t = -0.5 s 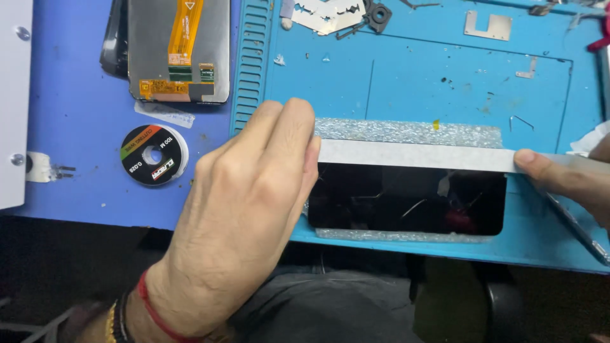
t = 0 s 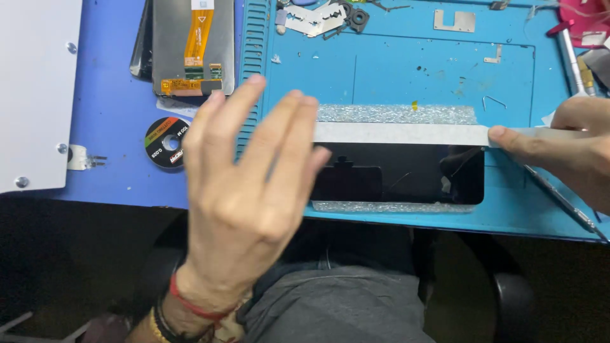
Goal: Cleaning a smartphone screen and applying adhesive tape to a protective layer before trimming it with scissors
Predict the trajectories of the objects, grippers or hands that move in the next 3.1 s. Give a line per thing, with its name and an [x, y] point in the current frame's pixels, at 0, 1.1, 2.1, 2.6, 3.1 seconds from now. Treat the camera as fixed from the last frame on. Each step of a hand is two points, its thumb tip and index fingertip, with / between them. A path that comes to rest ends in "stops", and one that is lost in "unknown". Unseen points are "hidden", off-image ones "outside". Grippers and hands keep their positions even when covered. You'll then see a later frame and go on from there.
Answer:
roll of white tape: hidden hidden outside outside [590, 248]
strip of white tape: [400, 134] [398, 139] [355, 137] [398, 133] [398, 133]
left hand: [338, 148]/[311, 103] [526, 193]/[508, 117] [459, 138]/[479, 139] [495, 123]/[518, 108] [494, 259]/[504, 253]
right hand: [515, 159]/[491, 135] [504, 174]/[515, 117] [519, 145]/[541, 167] [564, 228]/[568, 177] [542, 308]/[499, 225]

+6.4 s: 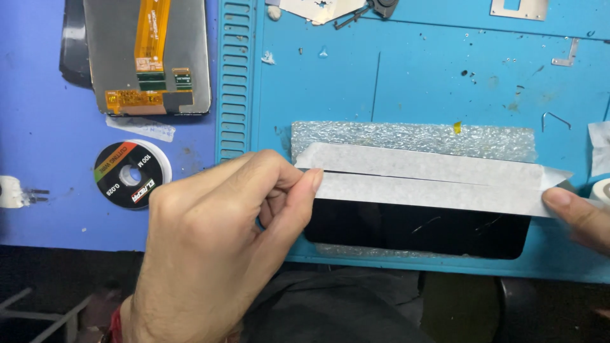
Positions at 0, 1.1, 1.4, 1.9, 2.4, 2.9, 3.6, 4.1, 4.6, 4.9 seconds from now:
roll of white tape: hidden [609, 188] [605, 193] [575, 188] [601, 196] outside hidden hidden outside outside
black smartphone screen: [416, 212] [416, 212] [416, 212] [406, 225] [380, 240] stops
strip of white tape: [429, 193] [430, 196] [433, 202] [410, 195] [433, 208] [402, 199] [429, 204] [375, 209] [381, 219] [382, 225]
left hand: [312, 171]/[282, 210] [314, 165]/[278, 230] [319, 178]/[281, 253] [306, 180]/[255, 245] [405, 333]/[339, 238] outside/[492, 228] [453, 331]/[416, 235] [583, 239]/[563, 233] [591, 233]/[571, 236] [575, 229]/[571, 242]

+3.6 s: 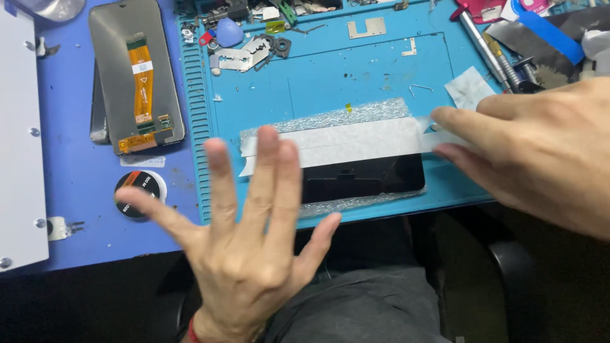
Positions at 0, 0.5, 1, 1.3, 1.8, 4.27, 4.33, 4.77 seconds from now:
roll of white tape: hidden hidden [532, 109] [532, 115] [550, 182] hidden hidden [514, 155]
strip of white tape: [341, 152] [298, 159] [297, 160] [297, 162] [334, 156] stops
strip of white tape: hidden hidden hidden hidden hidden [322, 165] [323, 165] [367, 187]
left hand: [350, 211]/[292, 142] [425, 135]/[415, 136] [425, 129]/[422, 138] [418, 131]/[421, 140] [412, 123]/[444, 74] [251, 180]/[237, 202] stops
right hand: [441, 150]/[442, 109] [441, 137]/[484, 142] [462, 131]/[475, 162] [456, 139]/[467, 166] [505, 193]/[507, 135] unknown

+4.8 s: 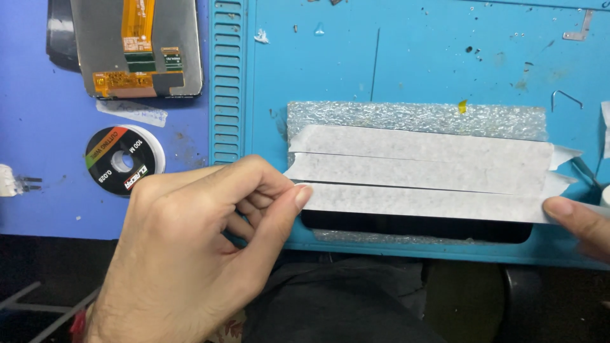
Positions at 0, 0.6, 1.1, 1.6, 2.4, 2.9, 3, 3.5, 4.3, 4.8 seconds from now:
roll of white tape: [605, 198] outside outside [605, 196] [604, 192] [603, 189] [604, 184] [598, 174] [590, 186] outside
strip of white tape: [425, 203] [414, 204] [414, 205] [424, 200] [422, 197] [423, 195] [422, 193] [414, 189] [417, 195] [419, 198]
left hand: [301, 189]/[277, 219] [296, 191]/[282, 211] [296, 192]/[280, 213] [300, 185]/[273, 218] [295, 180]/[262, 217] [293, 185]/[259, 220] [296, 189]/[263, 213] [275, 168]/[231, 229] [440, 317]/[415, 204] [432, 303]/[422, 206]
right hand: [534, 198]/[546, 182] [569, 286]/[541, 213] [581, 285]/[546, 205] [541, 197]/[557, 192] [540, 194]/[548, 181] [536, 192]/[550, 168] [539, 189]/[563, 191] [561, 221]/[539, 163] [589, 217]/[533, 169] [584, 250]/[537, 175]

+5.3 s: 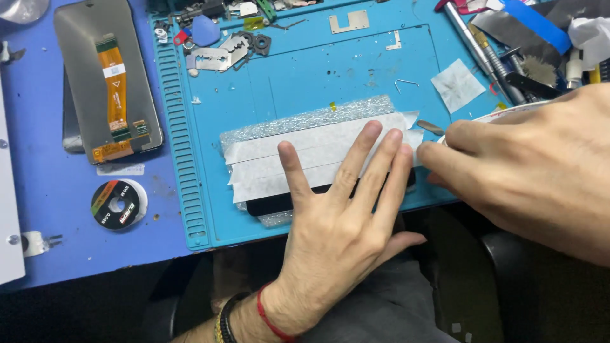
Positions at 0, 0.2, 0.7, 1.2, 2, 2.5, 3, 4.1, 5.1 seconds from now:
roll of white tape: [505, 117] [520, 114] [525, 114] [521, 139] [448, 262] [475, 214] [527, 152] [512, 147] [498, 146]
strip of white tape: [324, 175] [273, 186] [291, 184] [287, 185] [323, 173] stops
strip of white tape: hidden hidden hidden hidden hidden [349, 237] [373, 198] [358, 197] [350, 195]
left hand: [422, 239]/[407, 146] [423, 205]/[404, 136] [415, 148]/[409, 149] [403, 144]/[404, 147] [384, 272]/[373, 263] [268, 237]/[250, 263] [231, 213]/[211, 239] [234, 206]/[215, 235] [234, 208]/[215, 235]
right hand: [434, 168]/[462, 156] [454, 148]/[478, 157] [445, 152]/[474, 162] [434, 183]/[436, 176] [428, 283]/[384, 233] [452, 272]/[410, 239] [484, 166]/[501, 191] [464, 161]/[500, 168] [448, 156]/[486, 148]

